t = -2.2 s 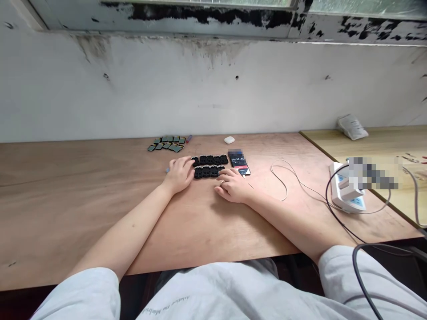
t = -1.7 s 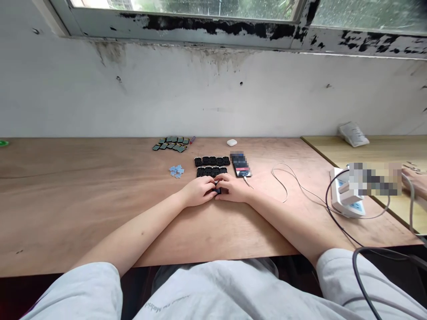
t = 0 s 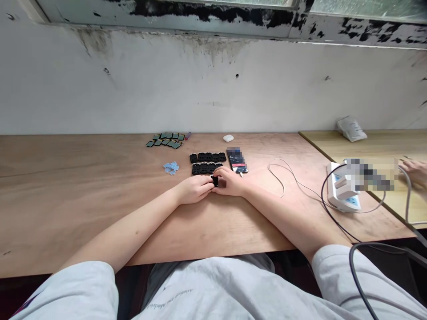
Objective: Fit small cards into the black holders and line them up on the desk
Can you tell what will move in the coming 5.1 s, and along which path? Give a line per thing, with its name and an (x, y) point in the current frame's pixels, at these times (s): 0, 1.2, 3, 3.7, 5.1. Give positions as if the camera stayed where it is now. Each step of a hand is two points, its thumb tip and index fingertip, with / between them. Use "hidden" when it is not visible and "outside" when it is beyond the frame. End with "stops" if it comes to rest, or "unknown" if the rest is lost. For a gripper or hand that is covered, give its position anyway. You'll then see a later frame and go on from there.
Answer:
black card holder: (215, 180) (195, 168) hidden (201, 168) (195, 169)
black card holder: (219, 166) (224, 168) (227, 168) (231, 168) hidden
black card holder: (211, 168) (211, 168) (220, 168) stops
black card holder: (196, 169) (196, 169) (204, 169) (210, 169) (203, 168)
black card holder: (204, 168) (204, 168) (212, 168) stops
left hand: (211, 192)/(216, 192) (198, 167)/(198, 160) unknown
right hand: (213, 191)/(213, 178) (222, 168)/(221, 166) (237, 157)/(240, 157) (233, 161)/(237, 158) (211, 173)/(218, 160)

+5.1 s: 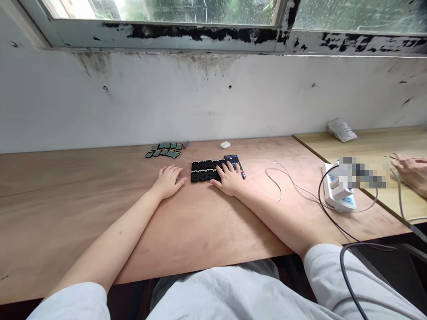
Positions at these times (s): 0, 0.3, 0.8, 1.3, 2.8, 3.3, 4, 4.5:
black card holder: (222, 164) (221, 164) (224, 171) (222, 175) (212, 191) (210, 191) (210, 191) (181, 164)
small blue card: hidden (173, 177) (171, 177) (168, 177) (207, 190) (207, 191) (207, 193) hidden
left hand: (186, 178)/(186, 171) (178, 177)/(179, 174) (175, 177)/(177, 175) (174, 175)/(174, 176) (207, 193)/(209, 193) (205, 197)/(211, 195) (205, 196)/(211, 192) (182, 169)/(182, 165)
right hand: (210, 180)/(217, 166) (211, 180)/(217, 167) (217, 183)/(221, 179) (214, 190)/(218, 191) (213, 195)/(210, 192) (213, 195)/(210, 191) (212, 194)/(209, 189) (216, 189)/(209, 183)

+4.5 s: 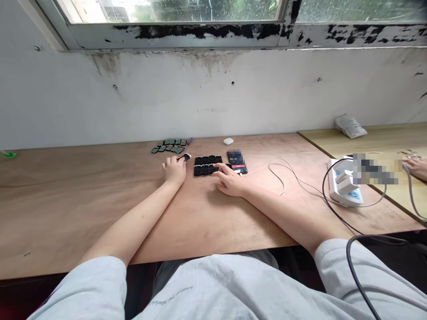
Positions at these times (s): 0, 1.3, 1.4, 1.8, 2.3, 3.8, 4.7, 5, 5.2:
black card holder: (185, 158) (199, 161) stops
black card holder: (228, 166) (226, 169) (226, 169) (225, 169) (216, 187) (213, 186) (213, 185) stops
small blue card: hidden hidden hidden hidden (175, 170) (208, 186) stops
left hand: (185, 163)/(186, 160) (189, 167)/(194, 159) (184, 168)/(189, 160) (169, 168)/(170, 167) (174, 167)/(176, 168) (208, 193)/(212, 191) (206, 190)/(212, 188) (206, 190)/(212, 189) (204, 187)/(209, 186)
right hand: (218, 183)/(211, 176) (222, 174)/(226, 171) (222, 174)/(226, 172) (221, 175)/(225, 173) (213, 194)/(213, 190) (213, 190)/(210, 184) (213, 190)/(210, 184) (213, 190)/(210, 183) (214, 188)/(209, 181)

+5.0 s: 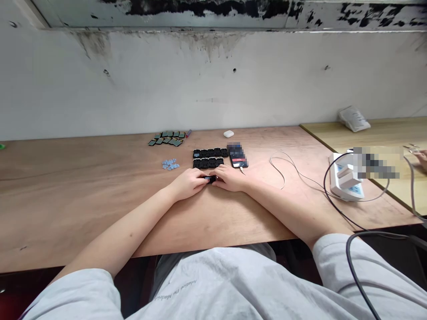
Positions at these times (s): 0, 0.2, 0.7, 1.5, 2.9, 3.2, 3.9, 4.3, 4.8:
black card holder: (211, 179) (209, 178) (185, 162) (195, 164) stops
black card holder: (224, 153) (224, 153) (224, 153) (224, 152) (206, 182) (207, 181) stops
small blue card: (207, 179) (205, 177) (183, 165) (195, 165) stops
small blue card: hidden hidden hidden (173, 164) (201, 175) (205, 179) (207, 180) (207, 178) hidden
left hand: (205, 184)/(211, 183) (203, 181)/(208, 180) (187, 167)/(185, 167) (178, 165)/(179, 161) (199, 174)/(204, 175) (203, 179)/(208, 182) (204, 184)/(210, 185) stops
right hand: (212, 184)/(209, 177) (214, 182)/(208, 174) (215, 180)/(212, 180) (215, 166)/(219, 158) (214, 184)/(209, 183) stops

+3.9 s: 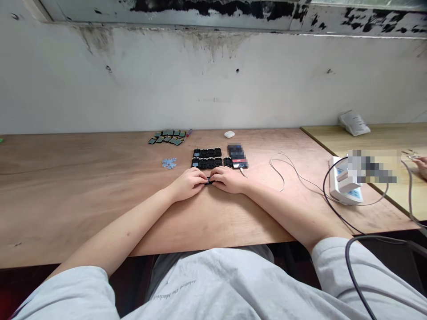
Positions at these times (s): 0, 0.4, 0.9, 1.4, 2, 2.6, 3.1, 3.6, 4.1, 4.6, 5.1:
black card holder: (208, 180) (209, 180) (208, 180) (209, 180) (191, 154) (190, 154) (196, 154) stops
black card holder: (228, 162) (228, 162) (228, 162) (228, 162) (228, 162) (228, 162) (225, 162) (225, 162) (210, 184) stops
small blue card: (207, 180) (207, 178) hidden hidden hidden hidden (196, 155) stops
small blue card: hidden hidden hidden hidden hidden hidden hidden (175, 162) (177, 165) (206, 180) (209, 181)
left hand: (204, 184)/(210, 185) (204, 185)/(209, 185) (205, 183)/(210, 182) (206, 182)/(209, 183) (189, 160)/(190, 158) (193, 157)/(192, 156) (182, 157)/(185, 154) (173, 165)/(176, 164) (176, 164)/(178, 166) (206, 177)/(211, 179) (204, 185)/(212, 185)
right hand: (214, 183)/(209, 183) (214, 183)/(209, 182) (214, 182)/(209, 182) (214, 182)/(210, 182) (215, 181)/(209, 177) (215, 181)/(211, 180) (222, 169)/(221, 164) (219, 170)/(222, 169) (213, 191)/(209, 186) (214, 184)/(210, 182) (215, 183)/(213, 181)

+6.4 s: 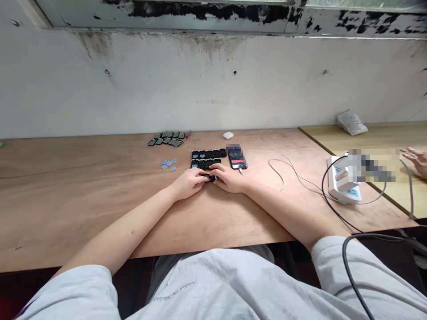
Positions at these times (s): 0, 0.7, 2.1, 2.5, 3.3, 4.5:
black card holder: (209, 178) (189, 165) (194, 166) stops
black card holder: (223, 153) (223, 153) (223, 155) (224, 160) (214, 187) (211, 182)
small blue card: (207, 177) hidden (194, 167) stops
left hand: (204, 182)/(211, 182) (189, 168)/(190, 168) (171, 163)/(174, 163) (172, 163)/(174, 164) (176, 163)/(178, 160) (208, 181)/(210, 182)
right hand: (216, 181)/(210, 176) (218, 178)/(213, 179) (216, 167)/(220, 163) (218, 169)/(222, 168) (211, 195)/(210, 190) (214, 186)/(210, 180)

